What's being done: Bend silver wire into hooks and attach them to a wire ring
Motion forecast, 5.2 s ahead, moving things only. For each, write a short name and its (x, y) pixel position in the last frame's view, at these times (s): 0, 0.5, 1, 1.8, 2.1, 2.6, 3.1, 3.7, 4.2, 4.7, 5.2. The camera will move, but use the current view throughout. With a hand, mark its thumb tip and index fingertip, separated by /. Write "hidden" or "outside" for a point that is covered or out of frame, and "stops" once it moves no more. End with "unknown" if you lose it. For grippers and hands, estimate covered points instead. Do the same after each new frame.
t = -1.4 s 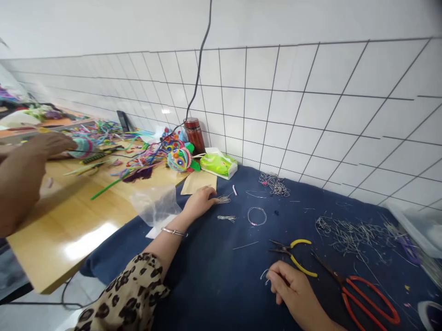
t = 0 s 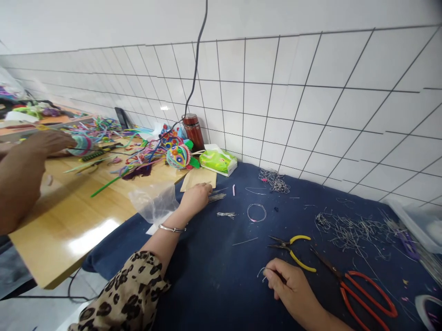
curved silver wire hook: (262, 271) (262, 271) (261, 271) (261, 272) (261, 272) (261, 273) (265, 266) (268, 262) (273, 264) (274, 259) (274, 260)
left hand: (210, 193)/(211, 194) (211, 196)/(212, 198) (217, 197)/(220, 196) (218, 193)/(219, 195) (217, 191)/(220, 190) (212, 184)/(213, 183) (238, 207)/(237, 208) (264, 255)/(263, 257) (270, 255)/(274, 261) (271, 252)/(274, 254) (273, 255)/(278, 259)
right hand: (267, 271)/(268, 284) (267, 270)/(268, 283) (267, 270)/(268, 283) (268, 272)/(269, 285) (268, 272)/(269, 284) (268, 272)/(269, 285) (271, 265)/(271, 276) (276, 261)/(274, 270) (281, 263)/(283, 273) (282, 258)/(282, 269) (281, 258)/(280, 269)

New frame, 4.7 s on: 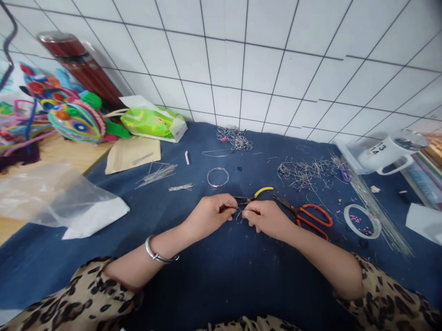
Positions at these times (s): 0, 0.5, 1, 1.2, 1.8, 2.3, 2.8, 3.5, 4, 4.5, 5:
curved silver wire hook: (240, 215) (239, 216) (240, 219) (239, 219) (238, 219) (237, 225) (237, 232) (239, 233) stops
thin silver wire piece: (206, 209) (206, 209) (206, 209) (206, 209) (206, 209) (206, 209) (206, 209) (206, 209) (212, 209) (239, 217) (242, 212)
left hand: (234, 211)/(237, 212) (236, 213)/(241, 215) (239, 217)/(241, 214) (238, 217)/(241, 215) (233, 214)/(239, 214) (231, 207)/(237, 209) (171, 179)/(173, 180) (159, 172)/(153, 171) (209, 213)/(208, 213) (234, 215)/(231, 219) (238, 209)/(239, 212)
right hand: (246, 213)/(247, 222) (244, 214)/(245, 222) (245, 216)/(249, 224) (245, 217)/(245, 223) (244, 218)/(245, 224) (242, 222)/(244, 226) (244, 228)/(244, 230) (240, 224)/(245, 230) (241, 219)/(249, 227) (245, 219)/(240, 216) (256, 208)/(255, 212)

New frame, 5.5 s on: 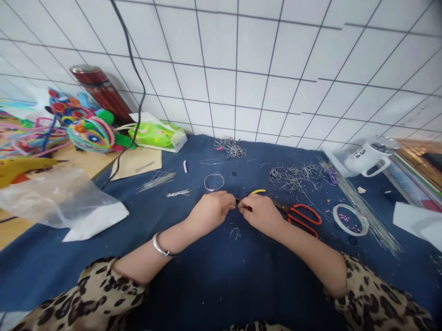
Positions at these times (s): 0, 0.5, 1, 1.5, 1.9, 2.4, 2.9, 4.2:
thin silver wire piece: (237, 206) (237, 205) (238, 206) (238, 207) (231, 212) (223, 217) stops
left hand: (230, 204)/(234, 207) (237, 203)/(236, 204) (239, 202)/(235, 205) (238, 203)/(236, 206) (231, 207)/(229, 209) (213, 201)/(214, 204) (163, 175)/(159, 176) unknown
right hand: (244, 208)/(240, 211) (241, 208)/(241, 207) (242, 205)/(241, 206) (241, 204)/(241, 206) (236, 207)/(234, 207) (235, 209)/(233, 208) (235, 210)/(232, 209) (234, 210)/(230, 211)

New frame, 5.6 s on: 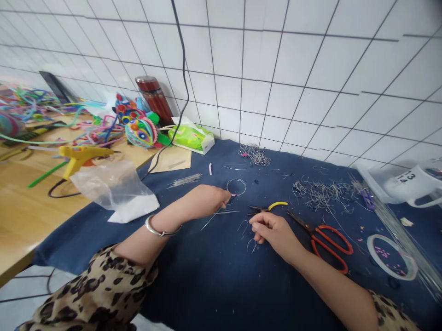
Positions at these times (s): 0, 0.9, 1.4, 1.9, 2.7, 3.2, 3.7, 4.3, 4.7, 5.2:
thin silver wire piece: (227, 212) (225, 213) (224, 213) (224, 213) (224, 213) (237, 218) (249, 223) (254, 222) (257, 222) (258, 218)
left hand: (225, 203)/(224, 205) (246, 226)/(248, 225) (200, 179)/(203, 181) unknown
right hand: (255, 226)/(251, 223) (258, 226)/(251, 225) (255, 227)/(250, 229) (253, 231)/(249, 232) (253, 230)/(249, 231) (255, 231)/(248, 220) (259, 226)/(256, 225) (263, 224)/(263, 229) (261, 225)/(258, 226) (261, 221)/(260, 221)

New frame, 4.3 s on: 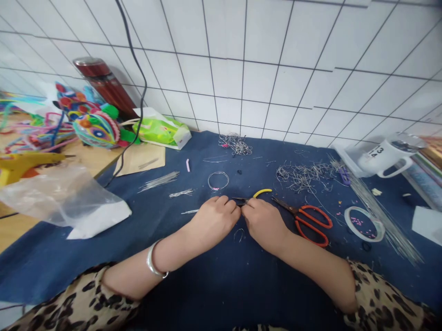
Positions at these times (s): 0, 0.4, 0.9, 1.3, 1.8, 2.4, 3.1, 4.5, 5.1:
thin silver wire piece: (236, 213) (240, 212) (239, 208) (238, 209) (238, 210) (238, 211) (239, 212) (227, 220) (227, 220)
thin silver wire piece: (190, 211) (190, 211) (190, 211) (190, 211) (190, 211) (190, 211) (190, 211) (190, 211) (208, 206)
left hand: (233, 215)/(232, 218) (232, 210)/(237, 214) (239, 208)/(239, 209) (238, 208)/(239, 209) (238, 208)/(238, 210) (238, 210)/(236, 212) (238, 211)/(237, 214) (195, 205)/(196, 210) (196, 206)/(199, 210)
right hand: (247, 213)/(247, 218) (245, 214)/(242, 215) (243, 210)/(243, 210) (242, 210)/(242, 210) (242, 209)/(242, 210) (241, 210)/(242, 211) (242, 210)/(242, 211) (240, 209)/(237, 209) (238, 211)/(236, 212)

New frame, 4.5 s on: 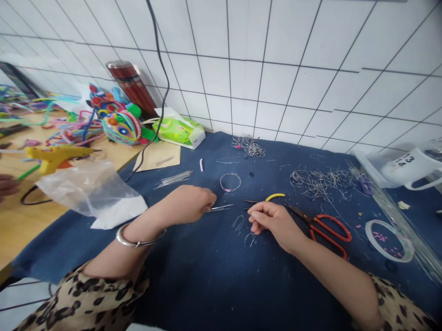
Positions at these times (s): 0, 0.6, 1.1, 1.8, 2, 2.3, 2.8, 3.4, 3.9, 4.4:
thin silver wire piece: (221, 207) (222, 208) (216, 209) (216, 209) (221, 204) (228, 206) (238, 209) (250, 213) (250, 209) (253, 212)
left hand: (209, 206)/(209, 210) (210, 207)/(212, 211) (203, 206)/(202, 209) (203, 205)/(206, 208) (208, 203)/(211, 205) (230, 213)/(236, 215) (238, 217)/(236, 221) (239, 216)/(240, 220) (241, 209)/(245, 213) (254, 213)/(251, 215)
right hand: (255, 214)/(251, 214) (252, 216)/(249, 217) (252, 217)/(249, 217) (252, 218)/(248, 218) (253, 217)/(248, 217) (253, 221)/(246, 217) (256, 219)/(251, 220) (258, 218)/(256, 221) (257, 213)/(255, 214) (258, 210)/(257, 211)

